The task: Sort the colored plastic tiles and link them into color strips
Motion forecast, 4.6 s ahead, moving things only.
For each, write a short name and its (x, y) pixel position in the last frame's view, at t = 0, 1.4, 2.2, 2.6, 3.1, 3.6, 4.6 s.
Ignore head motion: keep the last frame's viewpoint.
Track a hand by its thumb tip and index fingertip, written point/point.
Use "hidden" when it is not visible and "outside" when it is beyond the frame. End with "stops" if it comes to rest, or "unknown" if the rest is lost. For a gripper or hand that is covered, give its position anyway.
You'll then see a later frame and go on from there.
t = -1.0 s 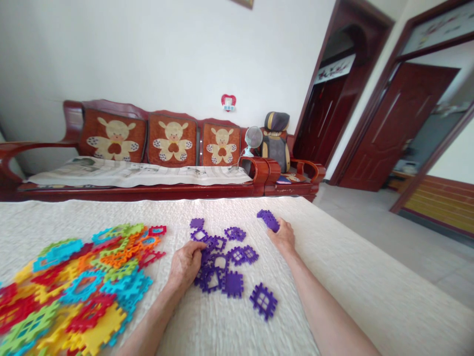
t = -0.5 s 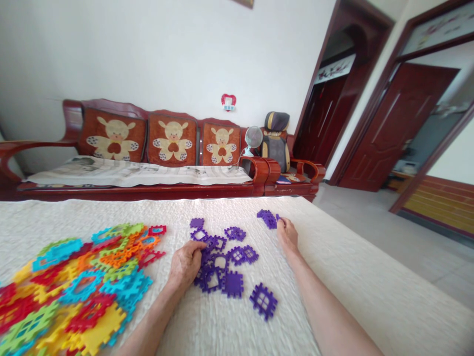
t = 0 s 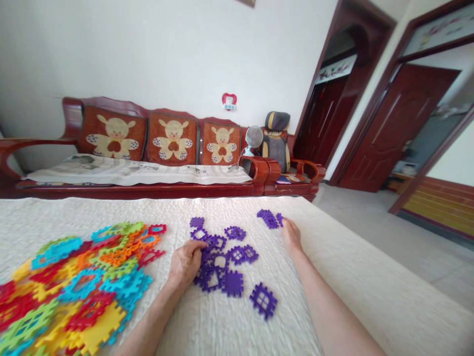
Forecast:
purple square frame tile: (237, 233) (237, 233) (237, 233) (238, 233) (252, 233) (253, 232) (276, 228)
right hand: (284, 220)/(280, 218) (270, 228)/(277, 220) (270, 227)/(277, 218) (239, 238)/(238, 227) (258, 239)/(248, 227) (251, 235)/(254, 226) (275, 232)/(280, 222)

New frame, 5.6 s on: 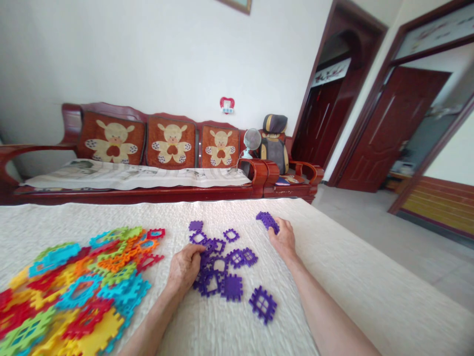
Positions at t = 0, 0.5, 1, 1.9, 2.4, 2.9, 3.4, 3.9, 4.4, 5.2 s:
purple tile with round hole: (231, 235) (231, 235) (245, 228) (242, 233) stops
purple square tile with large opening: hidden hidden hidden hidden hidden (268, 203) (326, 235) (332, 247) stops
right hand: (272, 227)/(274, 218) (231, 242)/(232, 230) (247, 235)/(245, 224) (262, 213)/(269, 209) (261, 213)/(267, 208) (273, 201)/(274, 195) (318, 233)/(321, 230) (267, 222)/(278, 215) (263, 222)/(272, 213) (261, 220)/(270, 214)

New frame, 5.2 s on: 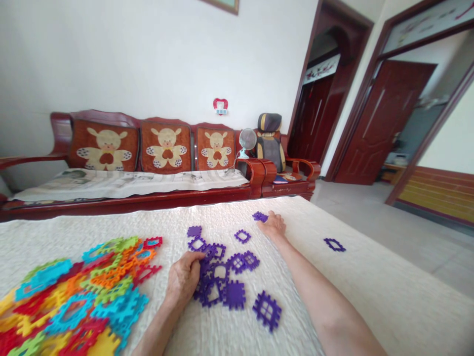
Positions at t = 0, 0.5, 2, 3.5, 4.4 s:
row of stacked purple tiles: (261, 218) (257, 215) (258, 238) stops
right hand: (261, 221)/(269, 215) (255, 217)/(259, 214) (253, 217)/(249, 217) (269, 227)/(274, 223) (280, 223)/(279, 216)

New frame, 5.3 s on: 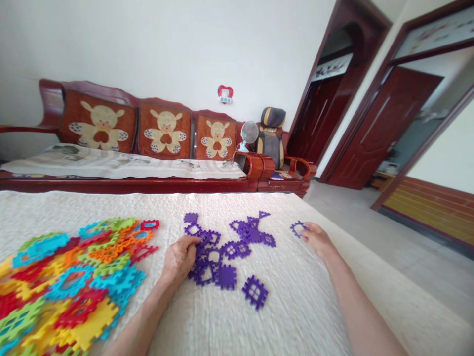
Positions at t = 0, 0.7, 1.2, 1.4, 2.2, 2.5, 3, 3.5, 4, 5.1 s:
purple square tile with large opening: (299, 229) (269, 241) (251, 235) (251, 234) (251, 239) (246, 243) (243, 242) (243, 246) (240, 248) (238, 277)
right hand: (294, 229)/(295, 223) (268, 244)/(264, 237) (246, 239)/(248, 232) (247, 239)/(249, 232) (250, 237)/(251, 231) (242, 241)/(243, 234) (239, 240)/(243, 236) (241, 243)/(238, 235) (244, 240)/(236, 231) (233, 255)/(225, 269)

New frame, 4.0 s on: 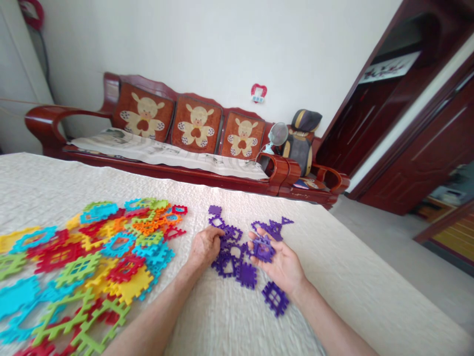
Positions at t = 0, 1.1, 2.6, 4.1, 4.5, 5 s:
purple square tile with large opening: (264, 249) (258, 278) (270, 243) (263, 253) (268, 247) (268, 261)
right hand: (270, 243)/(262, 231) (258, 255)/(248, 266) (277, 248)/(273, 232) (263, 251)/(266, 247) (268, 246)/(271, 241) (290, 227)/(287, 218)

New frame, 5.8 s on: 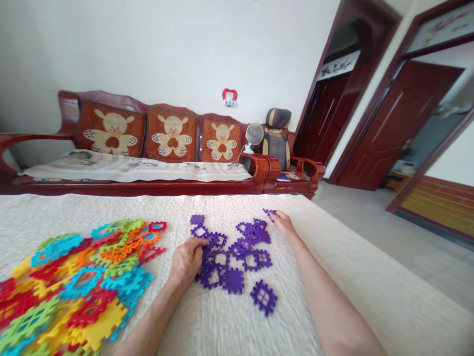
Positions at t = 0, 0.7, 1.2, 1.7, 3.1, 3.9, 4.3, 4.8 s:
small purple triangle tile: (270, 213) (262, 215) (258, 219) (260, 221) (266, 221) stops
right hand: (271, 214)/(269, 218) (264, 216)/(263, 220) (263, 218)/(261, 216) (256, 225)/(256, 219) (264, 224)/(264, 217) (272, 224)/(266, 214) (265, 226)/(264, 216) (265, 227)/(264, 217)

